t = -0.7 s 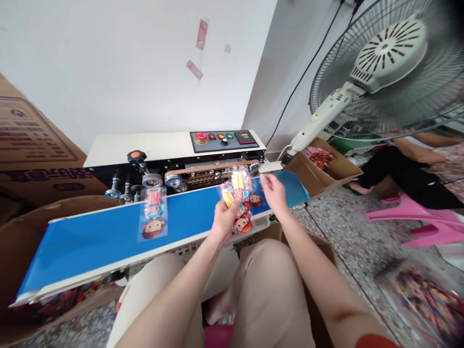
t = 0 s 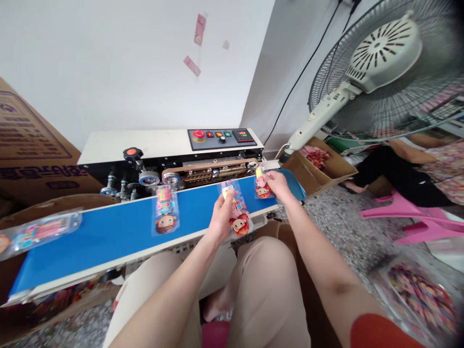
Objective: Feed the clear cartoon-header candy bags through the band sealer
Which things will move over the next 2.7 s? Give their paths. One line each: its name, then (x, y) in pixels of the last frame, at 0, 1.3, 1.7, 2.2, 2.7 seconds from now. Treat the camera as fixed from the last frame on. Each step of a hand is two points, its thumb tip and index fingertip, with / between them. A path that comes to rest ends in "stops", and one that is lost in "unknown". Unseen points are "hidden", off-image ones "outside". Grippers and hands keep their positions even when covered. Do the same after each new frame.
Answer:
clear candy bag with red-haired cartoon: (262, 184) (116, 206) (122, 213) (247, 191) (253, 185)
bunch of clear cartoon candy bags: (235, 208) (251, 189) (212, 200) (137, 218) (137, 218)
left hand: (234, 189)/(238, 194) (127, 220)/(123, 216) (133, 213)/(124, 213) (214, 202)/(205, 202) (211, 197)/(205, 198)
right hand: (263, 177)/(264, 180) (256, 179)/(260, 174) (217, 207)/(216, 203) (249, 194)/(249, 193) (258, 183)/(261, 181)

